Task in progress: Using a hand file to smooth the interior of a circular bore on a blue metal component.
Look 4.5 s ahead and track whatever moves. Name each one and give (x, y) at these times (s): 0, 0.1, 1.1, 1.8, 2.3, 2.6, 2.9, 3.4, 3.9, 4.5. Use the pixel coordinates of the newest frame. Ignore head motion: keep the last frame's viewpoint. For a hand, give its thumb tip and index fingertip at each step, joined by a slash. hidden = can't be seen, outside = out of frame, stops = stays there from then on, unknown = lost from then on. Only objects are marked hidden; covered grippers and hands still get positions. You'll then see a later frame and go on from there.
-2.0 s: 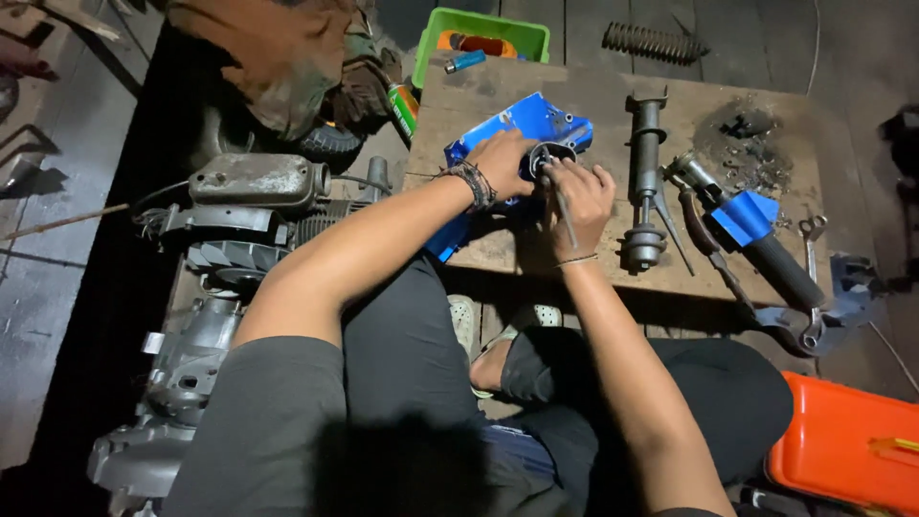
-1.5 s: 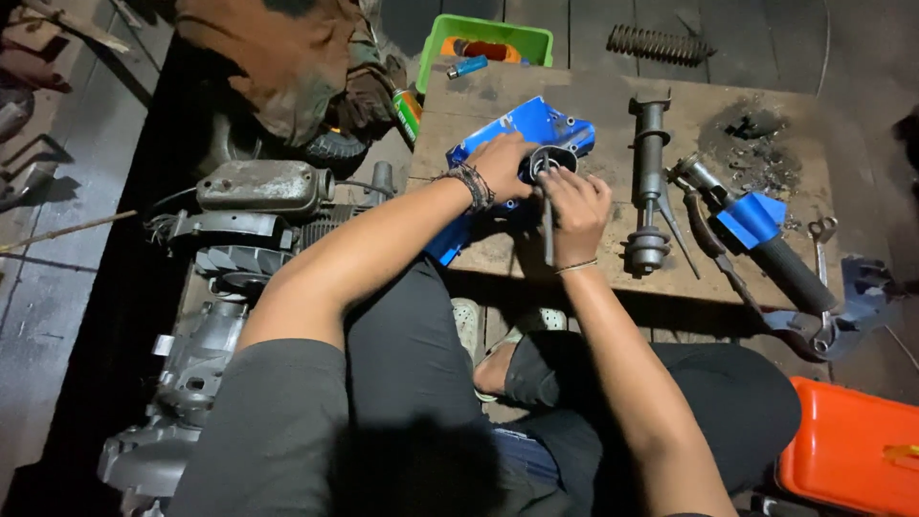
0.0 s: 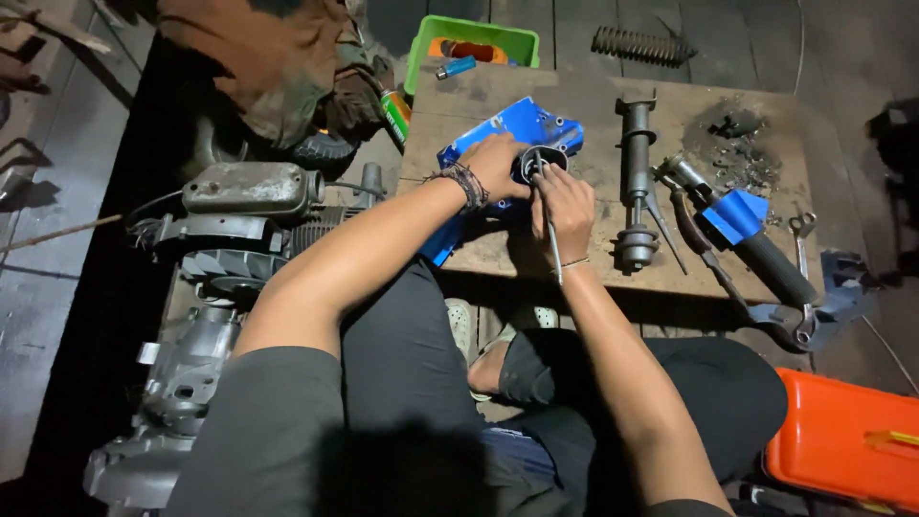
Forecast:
slender metal hand file: (549, 220) (549, 217) (551, 214) (548, 219) (549, 216) (546, 218) (546, 221) (557, 210) (558, 199) (551, 216)

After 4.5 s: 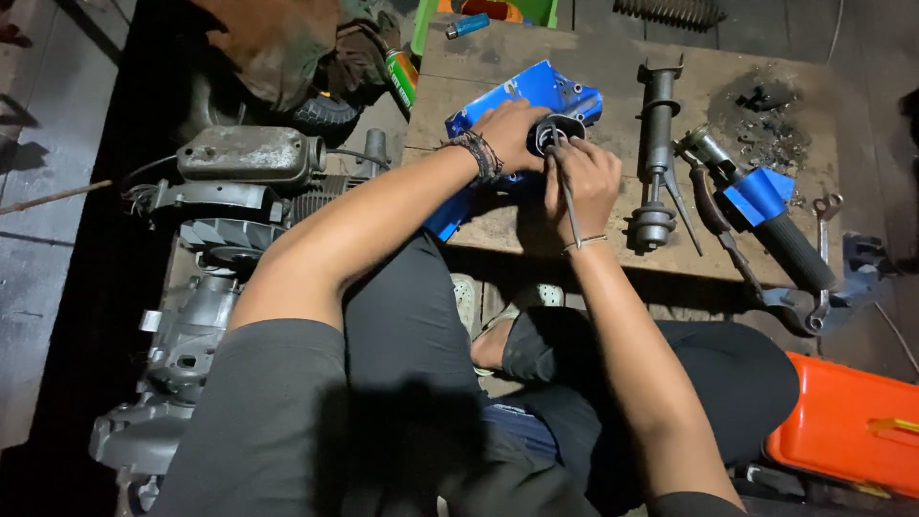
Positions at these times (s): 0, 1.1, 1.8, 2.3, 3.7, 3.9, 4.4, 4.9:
slender metal hand file: (567, 192) (561, 189) (561, 190) (558, 190) (550, 204) (552, 201) stops
left hand: (542, 168)/(548, 113) (539, 165)/(543, 117) (538, 166)/(545, 117) (539, 165)/(544, 117) (533, 176)/(535, 129) (532, 176)/(534, 129) (536, 172)/(539, 127) (535, 173)/(542, 127)

